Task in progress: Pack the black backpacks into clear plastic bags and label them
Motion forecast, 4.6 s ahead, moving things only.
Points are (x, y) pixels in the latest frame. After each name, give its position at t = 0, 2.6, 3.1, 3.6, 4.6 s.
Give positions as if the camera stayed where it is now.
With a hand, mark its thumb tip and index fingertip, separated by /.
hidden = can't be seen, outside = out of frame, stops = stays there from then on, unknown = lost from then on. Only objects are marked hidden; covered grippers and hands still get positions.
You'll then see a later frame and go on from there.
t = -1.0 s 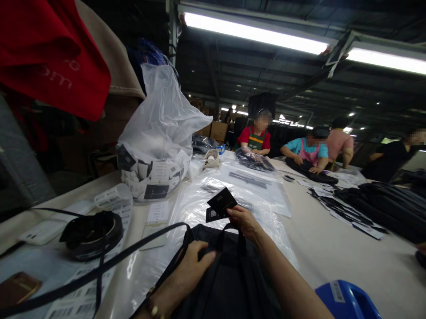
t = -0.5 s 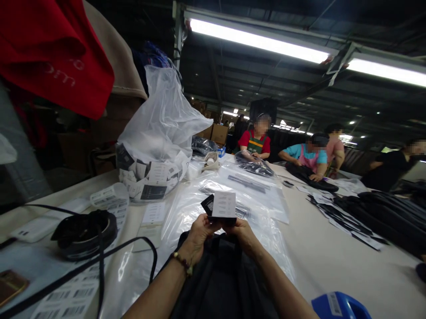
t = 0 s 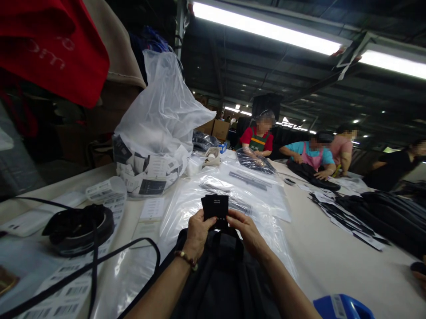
black backpack: (216, 279) (223, 258) (217, 257) (215, 270) (214, 295)
black and white hang tags: (215, 207) hidden hidden (193, 211) (221, 237)
right hand: (225, 220)/(221, 214) (221, 236)/(221, 236) (220, 237)/(219, 236) (218, 234)/(224, 241) (224, 234)/(218, 229)

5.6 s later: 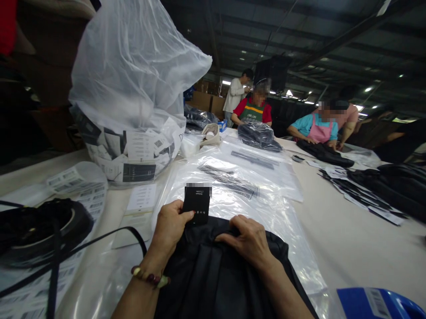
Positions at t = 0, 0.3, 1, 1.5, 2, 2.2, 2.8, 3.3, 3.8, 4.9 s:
black backpack: (216, 279) (220, 312) stops
black and white hang tags: (196, 204) (223, 218) (238, 274) (244, 285) (235, 290) (226, 291) (224, 293) (224, 293) (225, 281) (230, 264)
left hand: (196, 212)/(192, 211) (213, 230)/(209, 226) (223, 254)/(233, 252) (202, 304)/(197, 247) (216, 280)/(200, 245) (209, 291)/(202, 259) (206, 262)/(199, 235) (226, 262)/(209, 244) (208, 275)/(204, 245) (236, 286)/(239, 282)
right hand: (217, 236)/(232, 232) (231, 225)/(229, 226) (242, 269)/(244, 269) (249, 279)/(254, 276) (240, 284)/(250, 286) (231, 280)/(235, 286) outside unknown

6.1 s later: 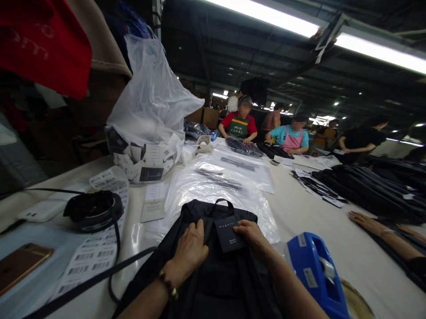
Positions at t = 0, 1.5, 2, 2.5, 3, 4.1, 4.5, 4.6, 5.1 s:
black backpack: (213, 266) (213, 266) (213, 266) (220, 221) (216, 214) (220, 223) (224, 223) stops
black and white hang tags: (230, 234) (216, 238) stops
clear plastic bag: (216, 193) (216, 193) (216, 193) (216, 193) (218, 194) (223, 192) (226, 190) (226, 190) (223, 187)
left hand: (199, 246)/(202, 222) (200, 230)/(196, 220) (213, 202)/(214, 201) (221, 200)/(213, 207) (225, 204)/(216, 211) (213, 199)/(210, 204) (206, 185)/(206, 176) (207, 184)/(208, 182) (207, 185)/(210, 186)
right hand: (233, 229)/(234, 228) (361, 295)/(357, 296) (254, 207)/(253, 209) (227, 201)/(223, 196) (226, 206)/(222, 197) (243, 188)/(246, 194) (247, 186)/(249, 193) (247, 185)/(249, 192) (224, 194)/(226, 191)

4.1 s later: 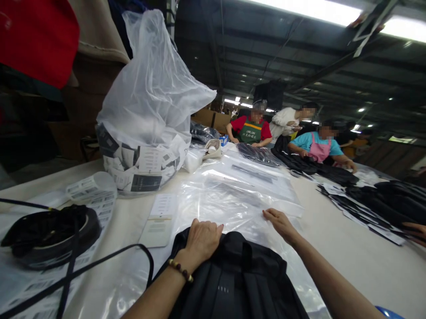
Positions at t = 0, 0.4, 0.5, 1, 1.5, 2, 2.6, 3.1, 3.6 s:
clear plastic bag: (233, 213) (237, 211) (238, 211) (233, 207) (229, 208) (230, 205) (232, 207) (223, 209) (229, 207)
left hand: (220, 226)/(215, 232) (212, 203)/(211, 191) (213, 202)/(214, 199) (213, 204)/(216, 206) (217, 217)/(220, 218) (224, 217)/(221, 223) (187, 204)/(191, 212) unknown
right hand: (262, 211)/(265, 220) (267, 210)/(270, 219) (267, 208)/(270, 217) (235, 218)/(238, 214) (224, 221)/(227, 208) (243, 219)/(240, 218) (285, 232)/(278, 229) (304, 240)/(302, 243) (302, 232)/(296, 234)

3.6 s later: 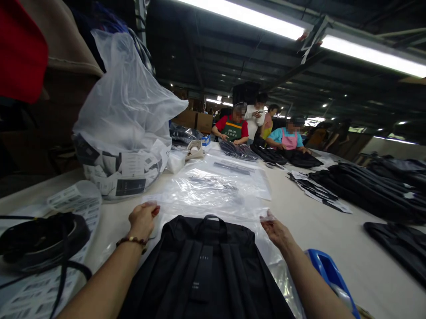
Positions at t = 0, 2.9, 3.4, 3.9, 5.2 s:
black backpack: (206, 273) hidden (218, 298) (220, 277) outside
clear plastic bag: (212, 199) hidden (218, 249) (220, 258) outside

